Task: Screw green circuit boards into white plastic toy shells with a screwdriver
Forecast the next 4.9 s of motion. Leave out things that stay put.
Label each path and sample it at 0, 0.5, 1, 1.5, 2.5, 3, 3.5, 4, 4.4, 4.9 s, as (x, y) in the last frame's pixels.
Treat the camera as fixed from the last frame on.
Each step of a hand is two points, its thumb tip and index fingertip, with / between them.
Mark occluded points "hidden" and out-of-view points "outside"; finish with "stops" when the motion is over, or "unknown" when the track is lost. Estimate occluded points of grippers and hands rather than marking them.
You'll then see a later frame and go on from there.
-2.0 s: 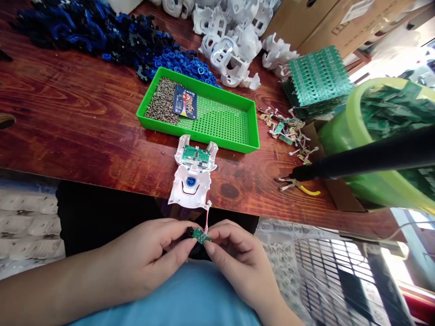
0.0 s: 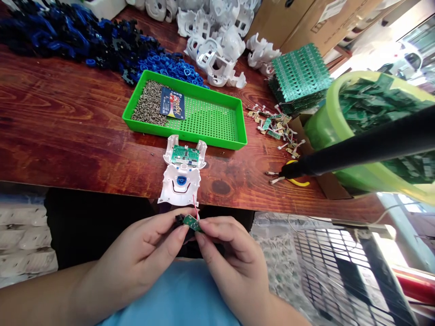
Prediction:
small green circuit board with wire: (191, 223) (192, 224) (191, 223) (190, 223) (186, 172) (180, 181) (183, 191) (188, 204) (189, 216) (187, 215)
white plastic toy shell with circuit board: (182, 172) (182, 172) (182, 172) (182, 172) (182, 172) (182, 171) (181, 178) (196, 186) (196, 195) (195, 198)
left hand: (186, 232)/(202, 215) (184, 237)/(202, 216) (187, 232)/(205, 217) (187, 228)/(201, 213) (139, 189)/(153, 164) (177, 194)/(178, 176) unknown
right hand: (204, 238)/(200, 229) (205, 239)/(202, 223) (201, 239)/(198, 224) (197, 250)/(205, 226) (193, 191)/(193, 168) (188, 196)/(183, 180) (194, 205)/(200, 174) (198, 213)/(194, 192) (199, 226)/(192, 209) (197, 220)/(192, 203)

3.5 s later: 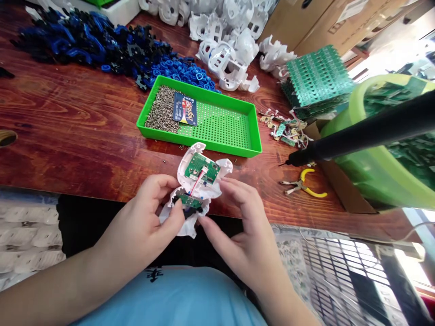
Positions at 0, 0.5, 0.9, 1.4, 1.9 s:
small green circuit board with wire: (198, 204) (203, 219) (204, 233) (202, 231) (201, 227)
white plastic toy shell with circuit board: (194, 189) (211, 199) (211, 208) (210, 211) (207, 210)
right hand: (208, 220)/(216, 186) (214, 230)/(211, 208) (214, 244)/(210, 228) (213, 237)/(208, 218) (218, 236)/(211, 216)

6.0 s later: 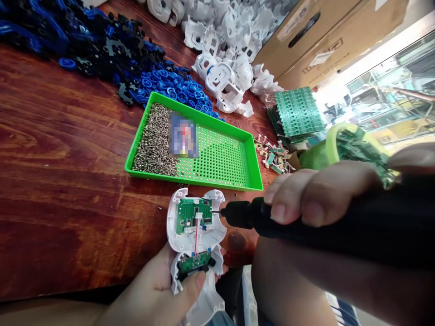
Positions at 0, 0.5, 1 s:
black electric screwdriver: (333, 225) hidden (338, 101)

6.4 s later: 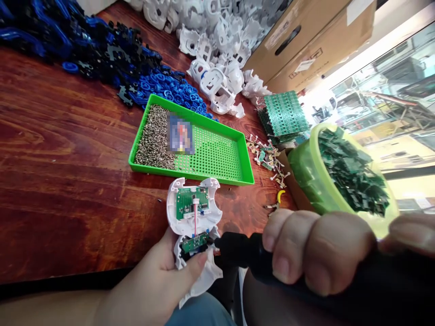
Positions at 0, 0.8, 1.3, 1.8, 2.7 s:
small green circuit board with wire: (196, 243) (193, 241) (198, 243) (215, 265) hidden
white plastic toy shell with circuit board: (195, 233) (193, 233) (198, 235) (218, 255) (251, 274)
black electric screwdriver: hidden hidden (379, 238) (418, 224) (418, 224)
left hand: (206, 245)/(203, 236) (209, 243)/(207, 234) (210, 250)/(213, 232) (233, 294)/(227, 246) (259, 295)/(238, 236)

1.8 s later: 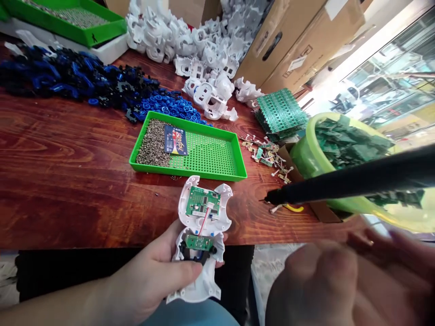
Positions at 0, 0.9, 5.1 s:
small green circuit board with wire: (198, 243) hidden (198, 221)
white plastic toy shell with circuit board: (201, 235) (235, 255) (198, 215)
black electric screwdriver: (357, 179) (357, 179) (297, 96)
left hand: (210, 264)/(213, 230) (244, 275)/(229, 225) (214, 222)/(211, 213)
right hand: (316, 234)/(360, 226) (256, 283)/(241, 274) (282, 86)/(278, 91)

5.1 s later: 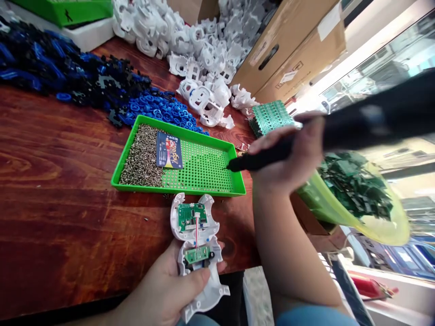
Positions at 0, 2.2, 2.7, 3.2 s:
small green circuit board with wire: (197, 254) (205, 264) (207, 266) (201, 259)
white plastic toy shell with circuit board: (197, 246) (205, 257) (207, 258) (202, 250)

